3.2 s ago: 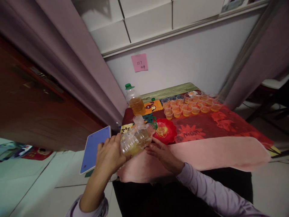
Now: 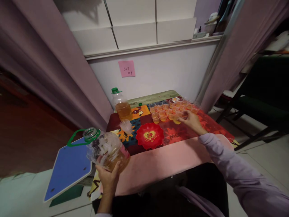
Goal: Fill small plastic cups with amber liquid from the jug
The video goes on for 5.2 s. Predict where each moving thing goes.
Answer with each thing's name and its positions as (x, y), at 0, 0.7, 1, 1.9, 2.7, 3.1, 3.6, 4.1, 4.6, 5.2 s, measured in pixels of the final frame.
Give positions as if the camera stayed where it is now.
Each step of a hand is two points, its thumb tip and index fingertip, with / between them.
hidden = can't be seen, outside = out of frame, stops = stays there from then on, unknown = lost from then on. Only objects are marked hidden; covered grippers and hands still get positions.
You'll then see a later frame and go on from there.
open plastic jug with green handle: (107, 151) (107, 151) (108, 151) (112, 148) (112, 147) (110, 149) (114, 147) (120, 146) (125, 146) (127, 145)
small clear plastic cup: (183, 116) (202, 114) stops
small clear plastic cup: hidden hidden hidden (127, 128) (146, 127) (151, 133) stops
left hand: (119, 159)/(104, 155) (119, 159)/(103, 155) (119, 160)/(104, 156) (122, 162)/(105, 157) (122, 161)/(106, 156) (122, 161)/(105, 156) (121, 159)/(105, 155) (120, 165)/(106, 152) (117, 165)/(109, 149) (120, 159)/(111, 146)
right hand: (177, 118)/(181, 114) (199, 115)/(206, 111) (197, 112)/(210, 104) (129, 128)/(129, 128) (149, 128)/(148, 129) (155, 135)/(151, 133) (145, 155)/(144, 147) (163, 146)/(162, 146) (170, 142)/(169, 142) (170, 142)/(168, 144)

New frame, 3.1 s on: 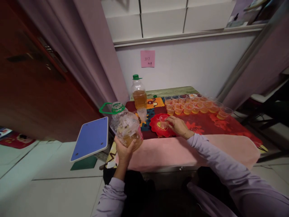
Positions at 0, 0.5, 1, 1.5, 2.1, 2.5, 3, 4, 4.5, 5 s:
open plastic jug with green handle: (126, 127) (130, 126) (135, 126) (140, 127) (143, 125) (143, 125) stops
left hand: (135, 139)/(121, 133) (135, 137)/(121, 132) (134, 142)/(123, 129) (132, 140)/(126, 126) (136, 136)/(129, 123) (136, 135)/(129, 121) (136, 134)/(129, 120) stops
right hand: (168, 124)/(165, 122) (159, 137)/(158, 130) (177, 133)/(175, 134) (184, 131)/(181, 133) stops

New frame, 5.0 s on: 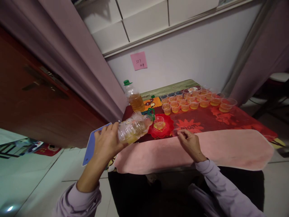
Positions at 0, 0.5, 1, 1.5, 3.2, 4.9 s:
open plastic jug with green handle: (134, 128) (134, 128) (134, 128) (134, 128) (119, 136) hidden
small clear plastic cup: (159, 123) (159, 123) (159, 123) (159, 123) (159, 123) (214, 104)
left hand: (126, 140)/(120, 126) (126, 140)/(119, 126) (126, 139)/(119, 126) (127, 139)/(120, 127) (128, 143)/(118, 139) unknown
right hand: (178, 132)/(178, 135) (178, 132)/(177, 135) (178, 133)/(177, 135) (178, 133)/(177, 135) (177, 131)/(177, 131) (208, 107)/(221, 102)

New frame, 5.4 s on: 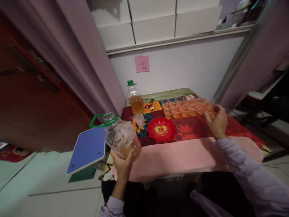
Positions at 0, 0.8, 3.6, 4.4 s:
open plastic jug with green handle: (122, 138) (123, 138) (134, 140) (134, 136)
small clear plastic cup: hidden (139, 120) (163, 124) (163, 124)
left hand: (133, 149)/(118, 145) (133, 151)/(116, 146) (124, 152)/(118, 136) (124, 147)/(119, 131)
right hand: (202, 111)/(210, 107) (141, 121)/(139, 122) (209, 132)/(211, 124) (194, 138)/(195, 135)

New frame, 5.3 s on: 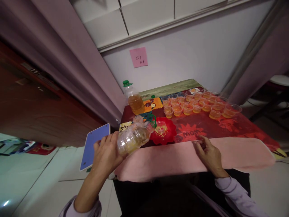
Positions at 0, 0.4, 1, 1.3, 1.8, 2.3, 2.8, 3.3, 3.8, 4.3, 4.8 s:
open plastic jug with green handle: (134, 137) (135, 137) (135, 136) (135, 136) (135, 136) (135, 136) (135, 136) (135, 136) (135, 136) (134, 134) (120, 142)
left hand: (125, 149)/(119, 135) (125, 149)/(120, 134) (125, 147)/(120, 134) (126, 146)/(120, 132) (125, 147)/(121, 132) (126, 146)/(119, 131) (124, 147)/(119, 131) (123, 149)/(120, 131) (124, 147)/(120, 132) (126, 148)/(119, 132) (129, 149)/(118, 145)
right hand: (195, 141)/(197, 136) (195, 141)/(197, 136) (195, 141)/(198, 136) (195, 141)/(198, 136) (195, 141)/(197, 136) (195, 141)/(198, 136) (195, 141)/(198, 136) (195, 141)/(198, 136) (195, 142)/(198, 137) (195, 141)/(198, 136) (171, 137)/(173, 130)

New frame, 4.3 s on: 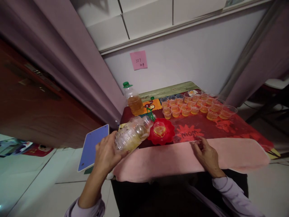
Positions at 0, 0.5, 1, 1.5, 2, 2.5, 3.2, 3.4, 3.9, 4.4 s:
open plastic jug with green handle: (133, 134) (119, 142) (121, 140) (120, 140) (120, 140) (121, 140) (123, 140) stops
small clear plastic cup: (159, 128) (159, 128) (158, 128) (194, 115) (199, 115) stops
left hand: (125, 147)/(118, 132) (128, 149)/(117, 145) (130, 149)/(117, 145) (132, 149)/(117, 144) (132, 149)/(117, 144) (132, 149)/(117, 144) (132, 151)/(117, 146) stops
right hand: (193, 142)/(195, 137) (169, 138)/(171, 131) (158, 130)/(160, 120) (189, 116)/(199, 110) (194, 118)/(204, 114) (198, 119)/(201, 117) (205, 121)/(208, 122) (203, 120)/(204, 125) (174, 120)/(174, 121) (139, 126)/(137, 125)

